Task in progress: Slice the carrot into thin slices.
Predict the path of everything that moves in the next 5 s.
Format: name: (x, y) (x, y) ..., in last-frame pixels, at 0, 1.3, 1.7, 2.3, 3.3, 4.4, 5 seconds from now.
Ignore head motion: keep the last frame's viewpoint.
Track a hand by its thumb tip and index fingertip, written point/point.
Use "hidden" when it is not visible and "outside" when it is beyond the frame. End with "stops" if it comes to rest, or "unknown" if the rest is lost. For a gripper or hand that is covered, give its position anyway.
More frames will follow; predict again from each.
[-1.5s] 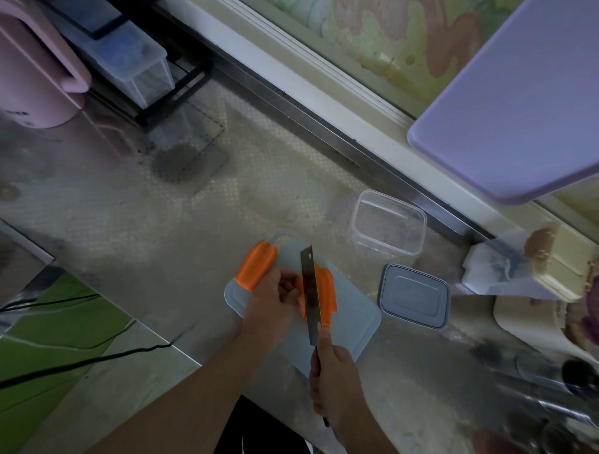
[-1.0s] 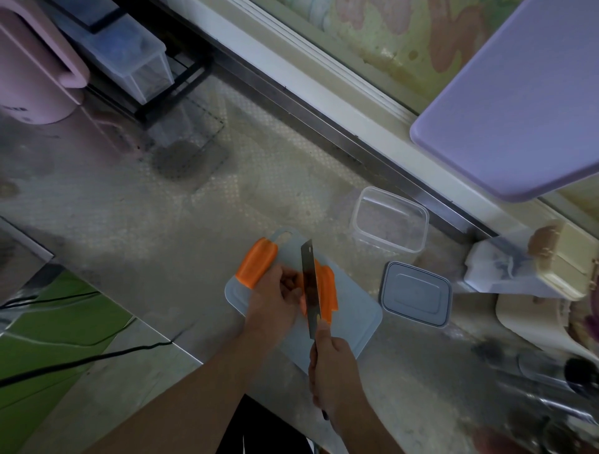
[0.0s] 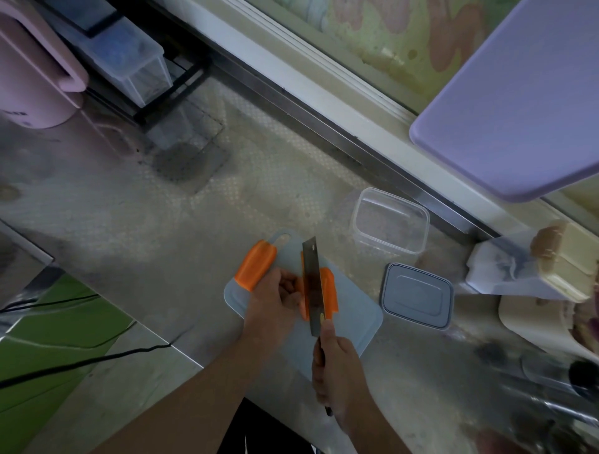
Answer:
kitchen knife: (314, 292) (311, 310) (306, 298) (314, 289) (306, 298) (306, 306) (306, 295)
carrot piece cut into slices: (301, 291) (300, 291) (300, 291) (301, 291) (295, 297) stops
right hand: (326, 321)/(326, 361) (325, 337)/(312, 376) (315, 326)/(305, 356) (323, 320)/(319, 354) (319, 324)/(321, 363) (320, 328)/(316, 367) (317, 322)/(312, 356)

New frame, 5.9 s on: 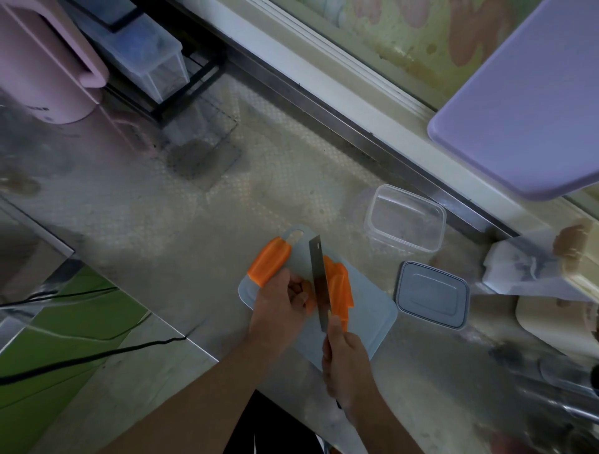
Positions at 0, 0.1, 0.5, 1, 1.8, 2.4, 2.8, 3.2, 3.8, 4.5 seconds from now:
kitchen knife: (321, 289) (319, 295) (319, 301) (320, 283) (315, 298) (316, 294) (315, 301) (315, 287) (316, 299) (320, 284)
right hand: (332, 318)/(330, 352) (332, 323)/(330, 359) (332, 327)/(323, 365) (329, 309)/(324, 342) (329, 324)/(317, 358) (331, 321)/(330, 360) (326, 332)/(311, 361) (326, 316)/(322, 346) (329, 326)/(326, 366) (332, 313)/(332, 350)

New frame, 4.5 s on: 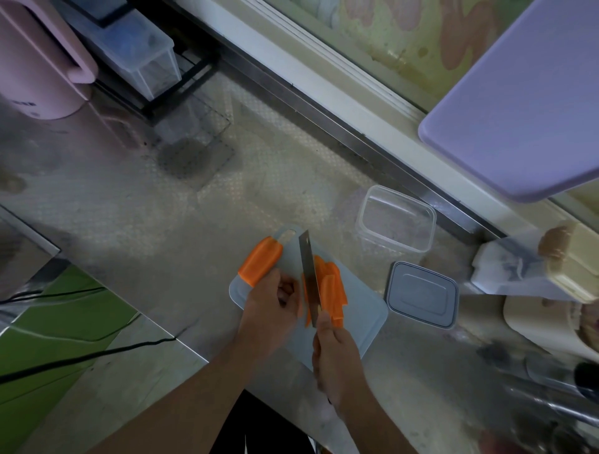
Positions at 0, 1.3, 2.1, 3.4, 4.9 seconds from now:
kitchen knife: (311, 284) (305, 301) (305, 289) (306, 312) (306, 299)
right hand: (323, 312)/(322, 349) (318, 327)/(313, 365) (314, 314)/(306, 344) (317, 338)/(308, 377) (318, 325)/(317, 367)

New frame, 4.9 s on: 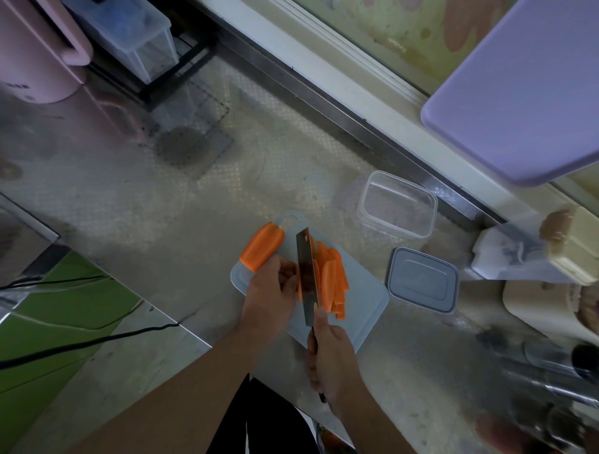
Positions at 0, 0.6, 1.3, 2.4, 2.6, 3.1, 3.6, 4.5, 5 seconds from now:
kitchen knife: (308, 283) (310, 303) (307, 266) (306, 283) (307, 293) (305, 298) (301, 269) (328, 266) (368, 266)
carrot piece cut into slices: (299, 285) (300, 284) (300, 282) (299, 285) (300, 284) (300, 283) (302, 281) (308, 278) (320, 278)
left hand: (292, 278)/(297, 272) (294, 277)/(296, 272) (291, 279)/(295, 272) (290, 277)/(295, 273) (291, 277)/(295, 273) (293, 277)/(294, 271) (291, 280)/(293, 271) (295, 270)/(301, 266) (309, 260)/(309, 260)
right hand: (321, 308)/(320, 349) (320, 328)/(313, 369) (317, 293)/(314, 326) (318, 309)/(314, 350) (317, 320)/(308, 355) (317, 323)/(307, 354) (306, 297)/(297, 330) (343, 296)/(349, 334) (375, 298)/(372, 332)

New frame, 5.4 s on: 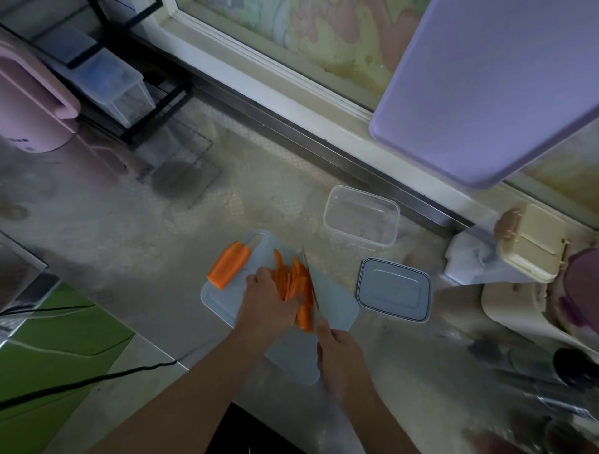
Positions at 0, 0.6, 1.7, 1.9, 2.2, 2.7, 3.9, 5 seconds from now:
kitchen knife: (313, 292) (317, 288) (333, 299) (329, 298) (328, 299) (326, 299) (319, 298) (310, 290)
carrot piece cut into slices: (283, 279) (272, 271) (260, 276) (260, 276) (254, 269) (253, 276) stops
left hand: (305, 293)/(277, 281) (266, 277)/(252, 268) (304, 295)/(284, 267) (303, 295)/(290, 287) (282, 287)/(280, 298) (303, 273)/(295, 270) (295, 299)/(274, 272) (298, 300)/(290, 307)
right hand: (320, 317)/(321, 355) (329, 318)/(334, 354) (343, 325)/(349, 363) (340, 324)/(342, 361) (338, 324)/(341, 362) (339, 324)/(344, 362) (331, 328)/(328, 336) (316, 321)/(315, 342)

